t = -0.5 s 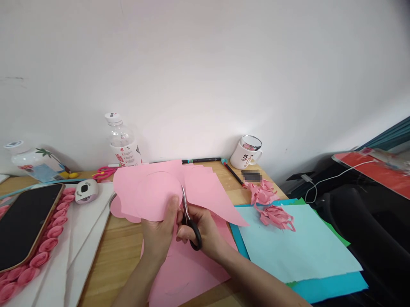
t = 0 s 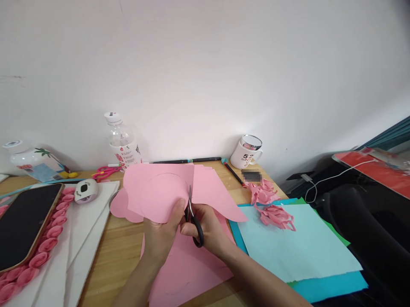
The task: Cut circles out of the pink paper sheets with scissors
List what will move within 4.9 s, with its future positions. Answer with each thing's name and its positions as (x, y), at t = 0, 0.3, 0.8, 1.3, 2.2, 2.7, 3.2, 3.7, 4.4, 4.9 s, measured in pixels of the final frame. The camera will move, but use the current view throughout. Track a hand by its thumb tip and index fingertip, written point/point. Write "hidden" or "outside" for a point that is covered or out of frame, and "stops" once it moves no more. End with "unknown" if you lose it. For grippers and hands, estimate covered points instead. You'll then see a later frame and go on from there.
pink paper sheet with traced circles: (186, 188) (186, 187) (186, 187) (186, 186) (194, 184) (194, 184) (194, 184) (194, 184) (196, 187) (196, 188)
pink paper circle: hidden hidden hidden hidden (164, 199) (165, 199) (163, 195) (161, 190) (163, 198) (163, 198)
left hand: (183, 199)/(178, 206) (183, 199)/(180, 210) (181, 199)/(179, 206) (178, 199)/(175, 215) (184, 200)/(181, 214) (182, 202)/(178, 208) (180, 200)/(178, 208) (174, 197)/(172, 219) (182, 200)/(178, 201) (181, 200)/(176, 201)
right hand: (176, 233)/(186, 227) (176, 233)/(188, 227) (175, 231)/(184, 225) (178, 229)/(185, 225) (175, 232)/(188, 222) (176, 230)/(190, 223) (176, 230)/(183, 218) (174, 228)/(184, 224) (175, 236)/(184, 221) (175, 232)/(182, 221)

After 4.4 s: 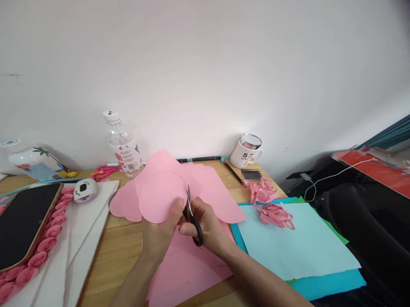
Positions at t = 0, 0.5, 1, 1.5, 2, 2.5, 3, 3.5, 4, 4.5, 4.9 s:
left hand: (181, 199)/(177, 200) (180, 199)/(175, 200) (179, 199)/(174, 201) (177, 198)/(174, 204) (176, 195)/(173, 210) (181, 200)/(178, 209) (180, 200)/(177, 211) (180, 198)/(178, 213) (176, 198)/(173, 211) (181, 200)/(174, 202) (181, 200)/(174, 201)
right hand: (174, 235)/(183, 220) (174, 232)/(182, 220) (174, 231)/(182, 219) (175, 228)/(183, 223) (170, 231)/(181, 226) (172, 236)/(185, 223) (172, 234)/(182, 225) (171, 232)/(181, 221) (173, 231)/(179, 223) (174, 234)/(190, 210) (174, 231)/(189, 210)

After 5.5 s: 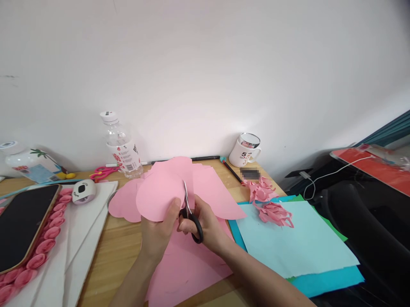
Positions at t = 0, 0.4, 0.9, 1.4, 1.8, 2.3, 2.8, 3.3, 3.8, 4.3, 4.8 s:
left hand: (179, 200)/(174, 203) (176, 200)/(172, 205) (175, 198)/(173, 210) (181, 200)/(177, 200) (182, 201)/(175, 198) (180, 200)/(174, 207) (179, 201)/(175, 211) stops
right hand: (172, 228)/(188, 211) (175, 225)/(182, 209) (174, 226)/(183, 209) (173, 228)/(185, 206) (173, 228)/(183, 202) (173, 225)/(184, 204) (174, 223)/(184, 204) (176, 223)/(184, 202) (177, 222)/(185, 202) (179, 223)/(183, 202) (170, 227)/(182, 205)

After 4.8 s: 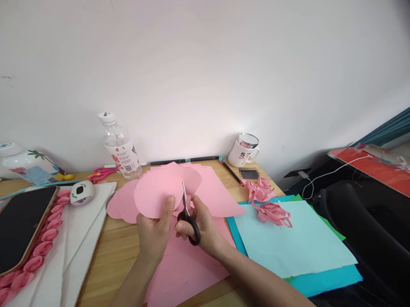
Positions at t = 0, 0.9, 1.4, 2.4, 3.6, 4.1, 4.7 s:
left hand: (174, 197)/(170, 213) (183, 202)/(174, 195) (182, 202)/(175, 198) (177, 199)/(176, 205) (182, 204)/(173, 199) (180, 202)/(174, 198) (178, 201)/(175, 204)
right hand: (169, 228)/(181, 206) (176, 226)/(183, 200) (174, 227)/(182, 202) (172, 225)/(181, 202) (172, 229)/(180, 188) (173, 230)/(180, 191) (172, 227)/(181, 192)

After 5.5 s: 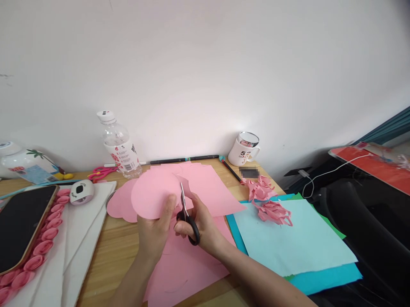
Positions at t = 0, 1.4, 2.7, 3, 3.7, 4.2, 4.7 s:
pink paper circle: (156, 194) (158, 196) (160, 194) (160, 193) (160, 189) (164, 190) (164, 188)
left hand: (175, 196)/(173, 205) (179, 200)/(172, 195) (179, 201)/(173, 195) (177, 199)/(175, 197) (176, 198)/(173, 216) (179, 200)/(181, 212) (177, 199)/(177, 216)
right hand: (168, 231)/(178, 194) (171, 233)/(182, 191) (172, 233)/(184, 186) (172, 230)/(182, 198) (170, 227)/(182, 200) (173, 229)/(185, 184) (173, 224)/(184, 190)

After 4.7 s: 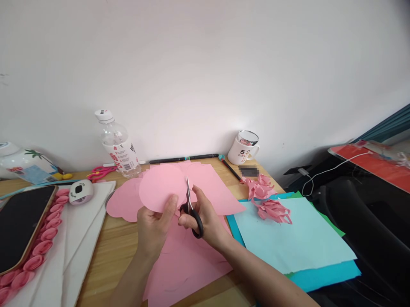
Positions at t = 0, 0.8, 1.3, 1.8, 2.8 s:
black-handled scissors: (191, 209) (193, 205) (208, 191) (216, 205) (199, 202)
pink paper sheet with traced circles: (206, 189) (198, 184) (190, 185) (191, 172) (159, 159)
pink paper circle: (163, 188) (125, 189) (123, 206) (123, 206) hidden
left hand: (176, 198)/(176, 215) (141, 184)/(147, 198) (181, 213)/(182, 192) (176, 178)/(176, 175) (182, 183)/(170, 194)
right hand: (172, 223)/(183, 189) (179, 209)/(182, 190) (200, 185)/(200, 178) (202, 202)/(210, 197) (183, 209)/(187, 199)

